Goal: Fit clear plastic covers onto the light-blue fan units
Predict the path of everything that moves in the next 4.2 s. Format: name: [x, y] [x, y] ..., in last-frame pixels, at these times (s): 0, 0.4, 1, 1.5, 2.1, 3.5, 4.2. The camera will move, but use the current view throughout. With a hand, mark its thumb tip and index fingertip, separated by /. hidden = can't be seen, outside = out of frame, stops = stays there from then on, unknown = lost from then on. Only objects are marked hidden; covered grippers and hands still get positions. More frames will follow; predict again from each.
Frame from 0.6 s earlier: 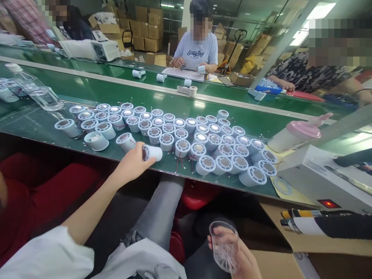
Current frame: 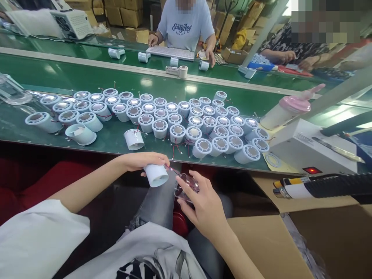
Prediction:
light-blue fan unit: [156, 174] [170, 187] [189, 193] [201, 194] [204, 199] [240, 198] [264, 203]
clear plastic cover: [186, 188] [191, 186] [196, 198] [203, 196] [208, 203] [242, 201] [267, 207]
left hand: [168, 163]/[168, 169] [183, 179]/[182, 184] [189, 211]/[197, 186] [195, 201]/[207, 181] [191, 213]/[217, 188] [234, 203]/[248, 182] [258, 211]/[273, 194]
right hand: [183, 197]/[175, 178] [190, 192]/[185, 182] [203, 194]/[204, 205] [205, 212]/[207, 195] [211, 218]/[216, 195] [253, 198]/[239, 198] [277, 202]/[266, 206]

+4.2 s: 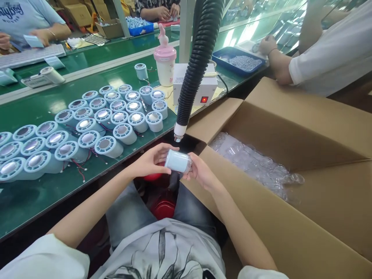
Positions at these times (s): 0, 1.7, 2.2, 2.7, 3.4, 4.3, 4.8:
light-blue fan unit: [177, 161] hidden [65, 95] stops
light-blue fan unit: [109, 146] [109, 146] [109, 146] [107, 157] [130, 196] [134, 195] [126, 205]
clear plastic cover: hidden hidden hidden [239, 148] [154, 188] [144, 192] [139, 200]
right hand: [188, 151]/[184, 160] [228, 155]/[228, 152] unknown

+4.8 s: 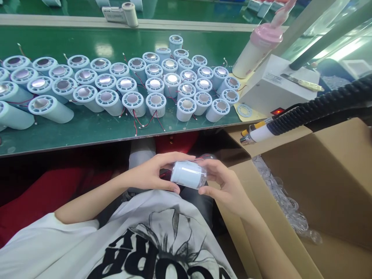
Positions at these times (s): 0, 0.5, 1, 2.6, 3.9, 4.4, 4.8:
light-blue fan unit: [187, 174] [187, 175] [187, 176] hidden [187, 42] stops
light-blue fan unit: [156, 104] [156, 104] [156, 104] [156, 104] [157, 117] [179, 169] [185, 167]
clear plastic cover: hidden hidden hidden hidden [252, 177] [199, 161] [196, 170]
right hand: [197, 189]/[198, 166] [202, 174]/[198, 167] [204, 160]/[192, 173] [270, 159]/[261, 158] [239, 182]/[227, 165] [196, 169]/[191, 164] [204, 165]/[206, 176]

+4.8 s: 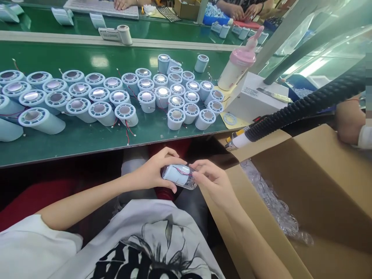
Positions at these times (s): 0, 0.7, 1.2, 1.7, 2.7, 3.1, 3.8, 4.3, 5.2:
light-blue fan unit: [177, 174] [182, 179] [183, 182] [207, 160] [200, 166] [196, 169] [197, 179] [195, 184] [194, 186]
clear plastic cover: [186, 177] [186, 181] [187, 183] [212, 164] [219, 172] [221, 176] [206, 181] [202, 186] [200, 188]
left hand: [178, 193]/[187, 165] [176, 198]/[190, 163] [174, 202]/[190, 165] [206, 164]/[212, 147] [198, 174]/[211, 161] [192, 174]/[211, 179] [185, 195]/[204, 156] [182, 201]/[206, 170] [183, 202]/[204, 177]
right hand: [193, 172]/[195, 183] [192, 197]/[193, 174] [194, 191]/[193, 172] [214, 173]/[219, 163] [226, 174]/[223, 164] [231, 175]/[224, 165] [206, 198]/[211, 174] [213, 190]/[207, 175] [209, 168]/[194, 197]

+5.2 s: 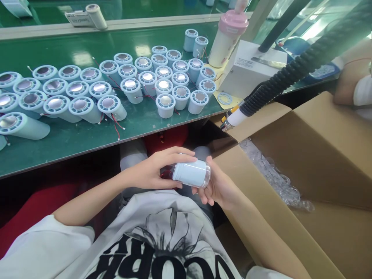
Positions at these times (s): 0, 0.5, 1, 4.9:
light-blue fan unit: [191, 173] [192, 164] [215, 137] hidden
clear plastic cover: [196, 174] [197, 166] [218, 140] hidden
left hand: [179, 189]/[198, 162] [185, 179]/[195, 144] [215, 137]/[219, 123] [236, 16]/[239, 11]
right hand: [204, 152]/[191, 184] [197, 183]/[203, 154] [215, 149]/[224, 137] unknown

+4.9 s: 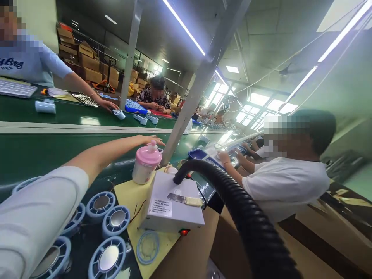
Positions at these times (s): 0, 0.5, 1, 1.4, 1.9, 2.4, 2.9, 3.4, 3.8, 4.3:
left hand: [162, 147]/[164, 143] [157, 122]/[156, 123] unknown

